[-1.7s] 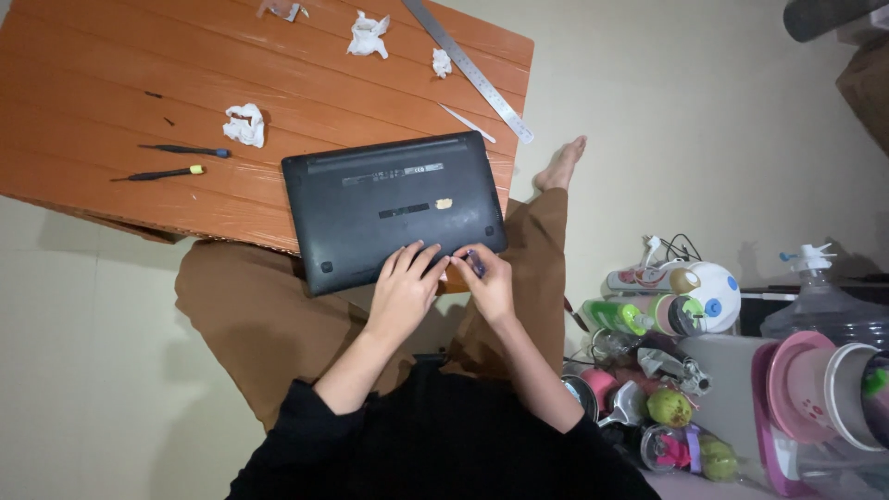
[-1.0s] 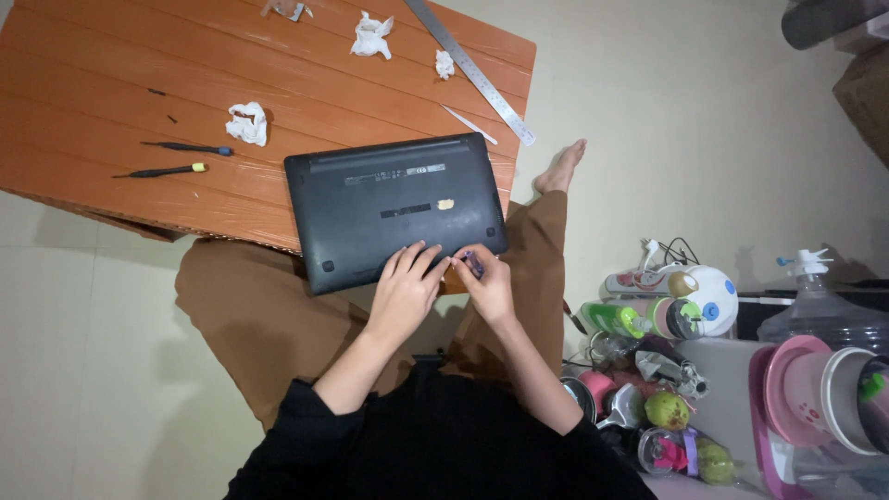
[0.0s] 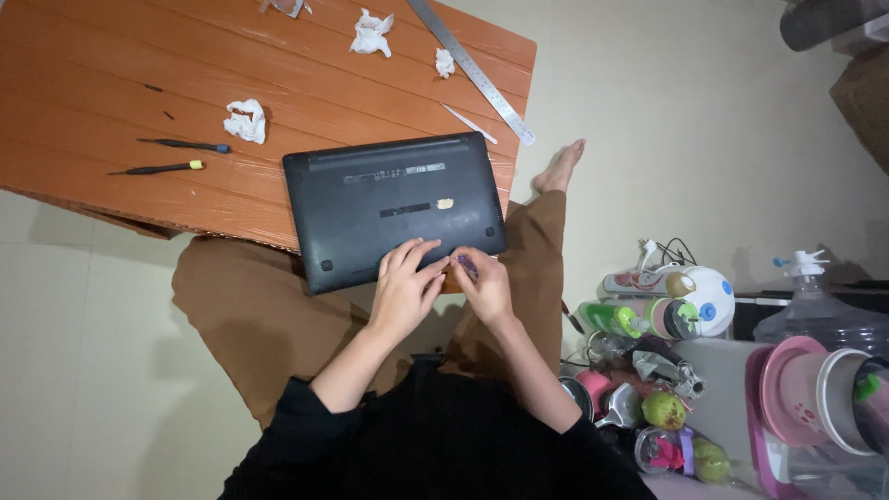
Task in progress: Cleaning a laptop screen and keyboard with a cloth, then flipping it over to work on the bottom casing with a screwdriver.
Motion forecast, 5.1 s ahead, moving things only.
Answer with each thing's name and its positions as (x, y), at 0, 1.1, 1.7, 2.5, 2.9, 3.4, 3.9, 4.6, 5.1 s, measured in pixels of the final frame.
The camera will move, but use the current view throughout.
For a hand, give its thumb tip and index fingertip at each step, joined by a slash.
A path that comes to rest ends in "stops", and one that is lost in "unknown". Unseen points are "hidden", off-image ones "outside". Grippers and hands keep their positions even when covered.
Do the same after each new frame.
purple-handled screwdriver: (465, 262) (465, 259) (483, 252) (505, 243) (503, 243) (501, 244) (502, 244) (501, 252) (499, 252)
left hand: (443, 276)/(448, 262) (438, 277)/(439, 248) stops
right hand: (455, 266)/(452, 261) (454, 262)/(453, 257) (458, 254)/(460, 251) (527, 232)/(517, 234) (522, 232)/(511, 234) (522, 233)/(507, 237) (524, 235)/(508, 237) (526, 246)/(505, 247) (518, 248)/(497, 250)

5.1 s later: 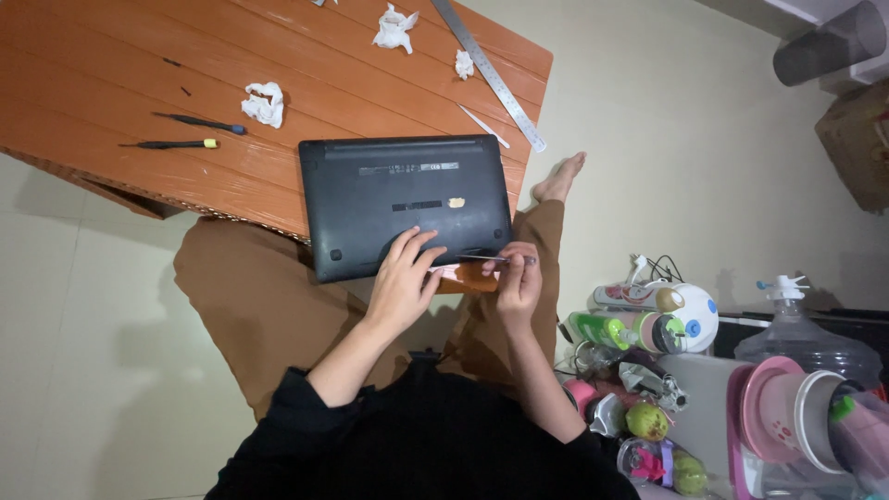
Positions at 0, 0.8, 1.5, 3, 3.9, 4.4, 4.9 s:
purple-handled screwdriver: (506, 258) (492, 265) (488, 265) (493, 264) (486, 254) stops
right hand: (525, 256)/(503, 256) (484, 265)/(481, 264) (475, 267)/(486, 261) (483, 266)/(499, 263) (491, 263)/(495, 254) (485, 263)/(495, 260) (479, 269)/(489, 261)

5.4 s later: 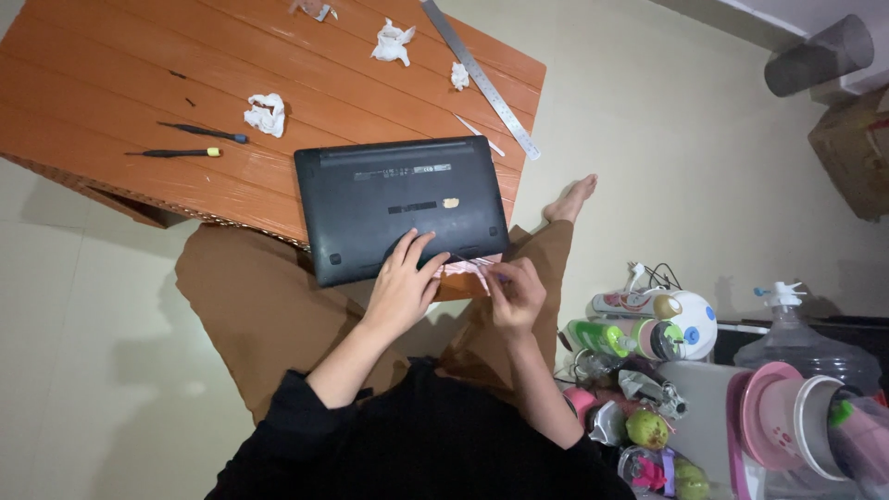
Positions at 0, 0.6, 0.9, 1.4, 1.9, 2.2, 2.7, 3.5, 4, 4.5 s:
purple-handled screwdriver: (489, 272) (477, 266) (483, 265) (497, 265) (496, 266) (505, 264) (499, 258) (496, 261) (495, 262) (488, 263)
right hand: (484, 270)/(492, 267) (483, 271)/(480, 263) (478, 273)/(483, 263) (484, 265)/(493, 264) (506, 268)/(506, 267) (521, 260)/(519, 259) (510, 266)/(510, 260) (505, 266)/(505, 260) (500, 267)/(503, 261) (491, 270)/(488, 258)

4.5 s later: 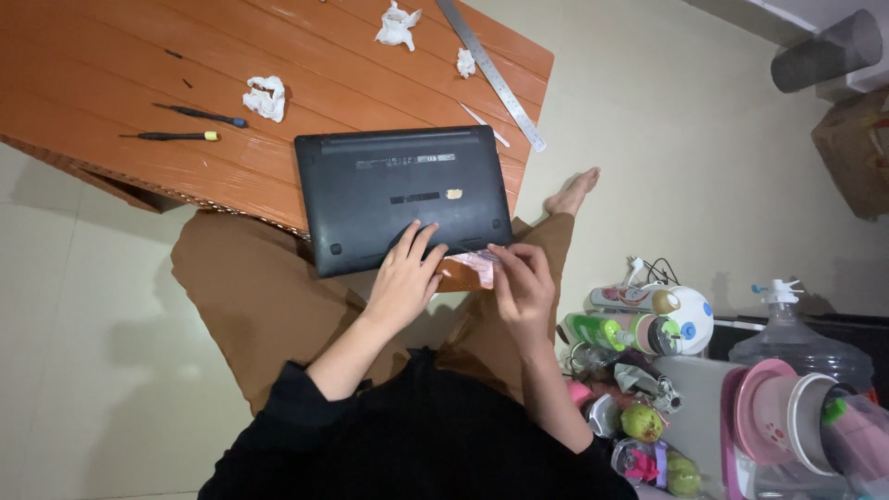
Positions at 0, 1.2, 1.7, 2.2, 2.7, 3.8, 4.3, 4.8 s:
purple-handled screwdriver: (490, 256) (485, 256) (495, 263) (582, 222) hidden hidden hidden hidden
left hand: (438, 277)/(442, 248) (438, 276)/(444, 247) (436, 274)/(451, 247) (445, 267)/(453, 245) (182, 79)/(177, 57) (132, 23)/(140, 23) (139, 16)/(141, 11) (360, 242)/(362, 235)
right hand: (493, 263)/(490, 250) (488, 262)/(494, 254) (482, 261)/(496, 259) (599, 232)/(587, 241) (562, 265)/(561, 253) (556, 306)/(559, 301) (553, 316)/(555, 310) (557, 320)/(560, 317)

